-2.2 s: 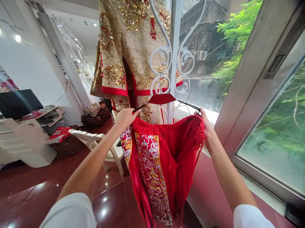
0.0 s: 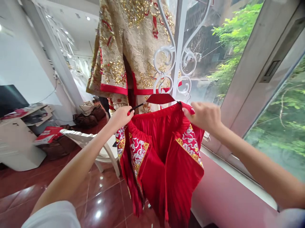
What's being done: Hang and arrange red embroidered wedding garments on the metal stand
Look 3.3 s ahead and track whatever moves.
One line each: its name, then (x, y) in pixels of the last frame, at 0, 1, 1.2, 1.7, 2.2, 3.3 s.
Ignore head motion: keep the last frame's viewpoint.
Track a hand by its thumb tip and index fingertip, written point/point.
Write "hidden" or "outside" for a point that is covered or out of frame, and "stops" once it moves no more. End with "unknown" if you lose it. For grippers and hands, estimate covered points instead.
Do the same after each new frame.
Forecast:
red embroidered skirt: (160, 158) (157, 156) (159, 159) (160, 153) (157, 152) (165, 151)
left hand: (134, 111)/(132, 113) (126, 90)/(120, 95) (135, 109)/(128, 116) (127, 112)/(130, 109) (110, 113)/(112, 112) (145, 103)/(142, 108)
right hand: (181, 112)/(188, 114) (156, 99)/(165, 101) (157, 100)/(165, 101) (157, 99)/(165, 101) (156, 99)/(165, 101) (181, 102)/(184, 103)

